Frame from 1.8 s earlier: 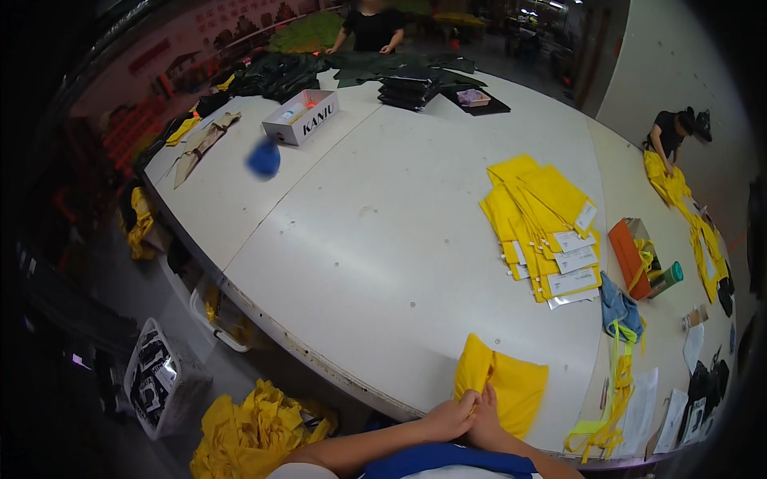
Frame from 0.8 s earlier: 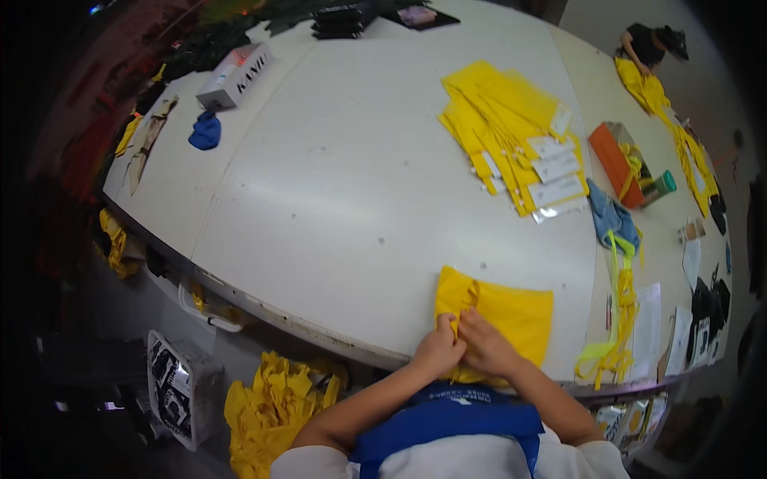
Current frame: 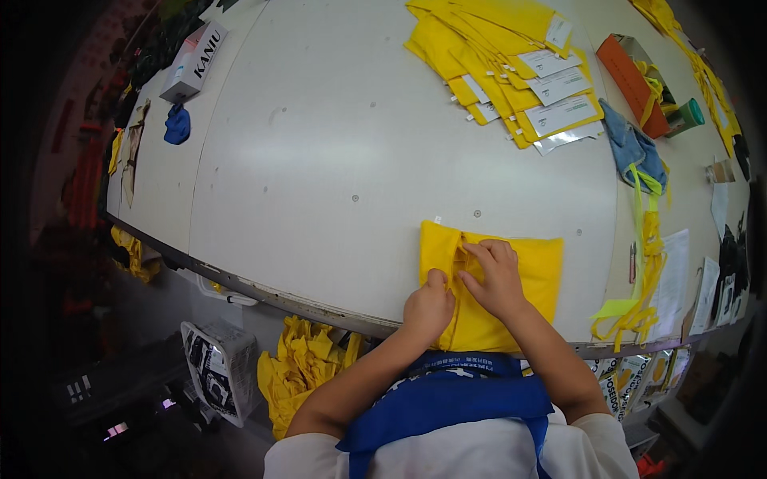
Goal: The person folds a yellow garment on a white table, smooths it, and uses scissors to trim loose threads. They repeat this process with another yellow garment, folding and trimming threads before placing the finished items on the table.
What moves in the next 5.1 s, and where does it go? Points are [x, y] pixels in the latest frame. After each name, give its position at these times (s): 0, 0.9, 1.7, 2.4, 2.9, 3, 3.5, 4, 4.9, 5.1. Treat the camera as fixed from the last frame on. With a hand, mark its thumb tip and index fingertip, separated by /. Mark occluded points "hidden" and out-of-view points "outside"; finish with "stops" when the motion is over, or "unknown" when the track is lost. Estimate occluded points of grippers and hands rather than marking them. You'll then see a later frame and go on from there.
yellow zippered garment pouch: [491, 287] [495, 289] [484, 285] [483, 272] [485, 263] [487, 263] [486, 270] [582, 415] hidden hidden
left hand: [448, 292]/[440, 280] [458, 279]/[455, 269] [442, 339]/[435, 335] [437, 345]/[431, 345] [475, 289]/[458, 242] [477, 288]/[462, 242] [446, 262]/[430, 228] [509, 475]/[558, 435] [419, 399]/[417, 383] [398, 399]/[388, 387]
right hand: [468, 279]/[471, 251] [456, 357]/[451, 352] [446, 337]/[448, 333] [463, 247]/[467, 243] [475, 217]/[480, 203] [486, 231]/[494, 206] [487, 270]/[510, 240] [540, 447]/[578, 433] [551, 402]/[549, 399] [524, 373]/[525, 365]

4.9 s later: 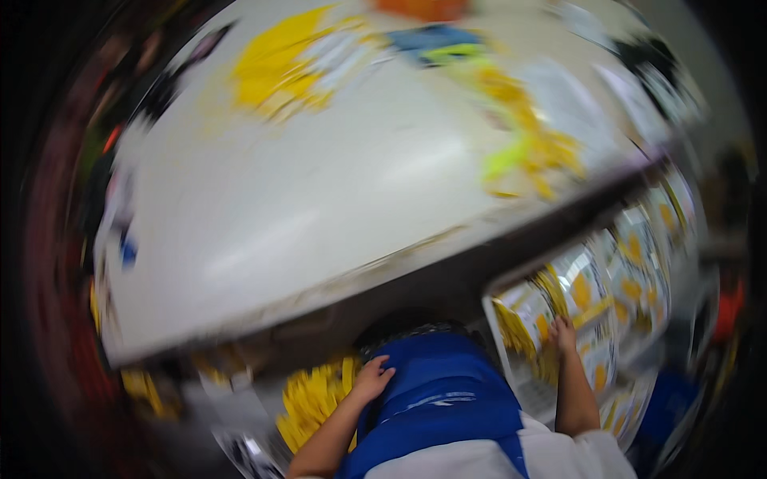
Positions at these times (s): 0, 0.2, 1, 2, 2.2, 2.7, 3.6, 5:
yellow hooded raincoat: hidden hidden [353, 467] [286, 463] [203, 462] [73, 143] [172, 73] [206, 142]
left hand: [393, 370]/[387, 357] [391, 388]/[380, 382] outside outside/[340, 478] outside unknown
right hand: [558, 317]/[556, 316] [500, 299]/[500, 293] [386, 435]/[347, 428] [125, 336]/[128, 324] [63, 159]/[67, 157] unknown

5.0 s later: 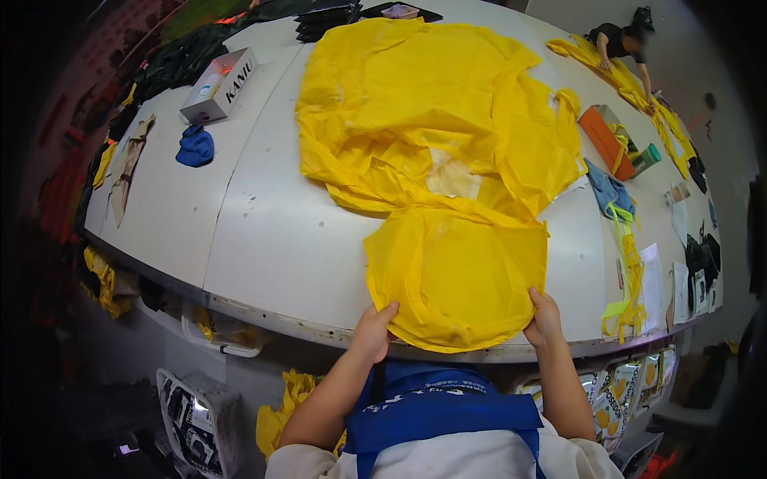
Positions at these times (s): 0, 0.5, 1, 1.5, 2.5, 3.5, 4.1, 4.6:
yellow hooded raincoat: [434, 150] [456, 168] [460, 173] [463, 183] [453, 187] [456, 191] [457, 176] [457, 175]
left hand: [396, 302]/[401, 291] [431, 326]/[444, 315] [422, 305]/[417, 300] [390, 300]/[378, 299] [475, 340]/[480, 313] [462, 337]/[474, 311] [466, 335]/[472, 310] [458, 332]/[465, 318]
right hand: [535, 285]/[521, 279] [553, 317]/[562, 293] [523, 351]/[533, 332] [500, 378]/[498, 376] [521, 336]/[537, 323] [499, 352]/[491, 336] [507, 289]/[513, 280] [494, 310]/[491, 303]

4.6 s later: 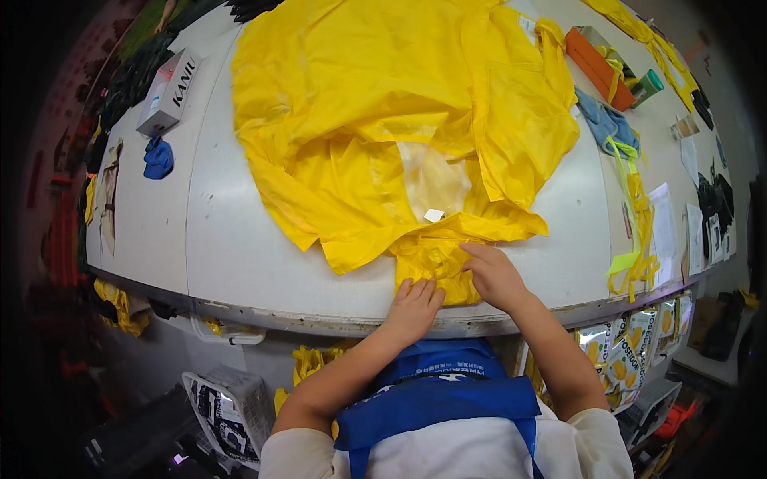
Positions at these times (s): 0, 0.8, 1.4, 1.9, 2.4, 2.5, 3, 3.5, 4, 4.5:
left hand: [434, 305]/[440, 289] [445, 277]/[442, 265] [441, 267]/[441, 249] [440, 236]/[434, 228] [415, 223]/[423, 204] [414, 222]/[420, 203] [401, 250]/[403, 242] [470, 269]/[471, 258] [482, 280]/[471, 273] [460, 274]/[455, 275]
right hand: [470, 280]/[465, 272] [463, 269]/[465, 256] [463, 253]/[467, 235] [466, 240]/[470, 230] [469, 228]/[473, 218] [468, 228]/[473, 216] [459, 259]/[466, 255] [497, 269]/[493, 253] [490, 276]/[492, 264] [479, 283]/[483, 276]

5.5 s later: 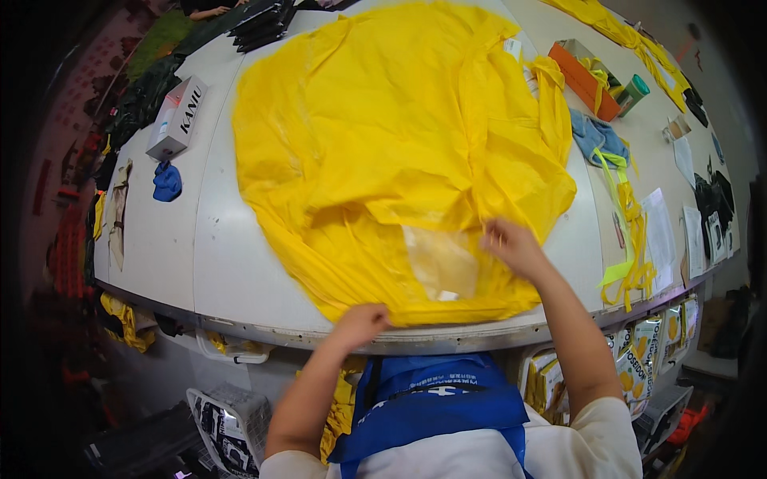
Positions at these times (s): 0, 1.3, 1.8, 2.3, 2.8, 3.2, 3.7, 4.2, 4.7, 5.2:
yellow hooded raincoat: [404, 168] [373, 196] [332, 230] [344, 226] [351, 228] [396, 207] [397, 215] [345, 229] [338, 235] [335, 230]
small thread scissors: [618, 232] hidden hidden hidden hidden hidden hidden [584, 158] [369, 287] [371, 283]
left hand: [394, 322]/[388, 320] [392, 315]/[384, 284] [360, 283]/[354, 260] [367, 286]/[361, 271] [374, 261]/[366, 249] [367, 264]/[365, 263] [357, 282]/[354, 278] [342, 292]/[342, 289] [337, 295]/[339, 294] [337, 296]/[340, 295]
right hand: [483, 244]/[490, 229] [475, 106]/[477, 97] [373, 307]/[362, 292] [405, 295]/[400, 284] [427, 289]/[425, 287] [425, 316]/[416, 303] [622, 238]/[624, 238] [606, 182]/[602, 158] [393, 301]/[381, 278] [395, 296]/[380, 275]

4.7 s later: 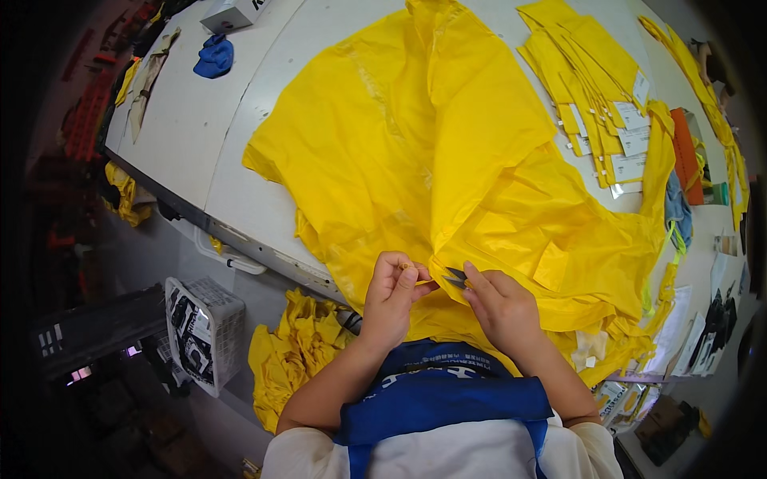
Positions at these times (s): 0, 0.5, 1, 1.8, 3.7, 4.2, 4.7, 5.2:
small thread scissors: [460, 279] [466, 276] [468, 274] [471, 270] [502, 259] [505, 263] [506, 264] [539, 259]
left hand: [412, 269]/[413, 267] [413, 272]/[416, 271] [412, 271]/[417, 269] [424, 282]/[429, 279] [479, 258]/[479, 262] [469, 254]/[471, 255] [475, 264]/[475, 260] [435, 267]/[442, 263]
right hand: [469, 297]/[469, 268] [473, 292]/[472, 266] [476, 289]/[477, 264] [474, 284]/[482, 259] [516, 276]/[521, 256] [517, 277]/[523, 260] [518, 279]/[524, 263] [521, 262]/[535, 250]

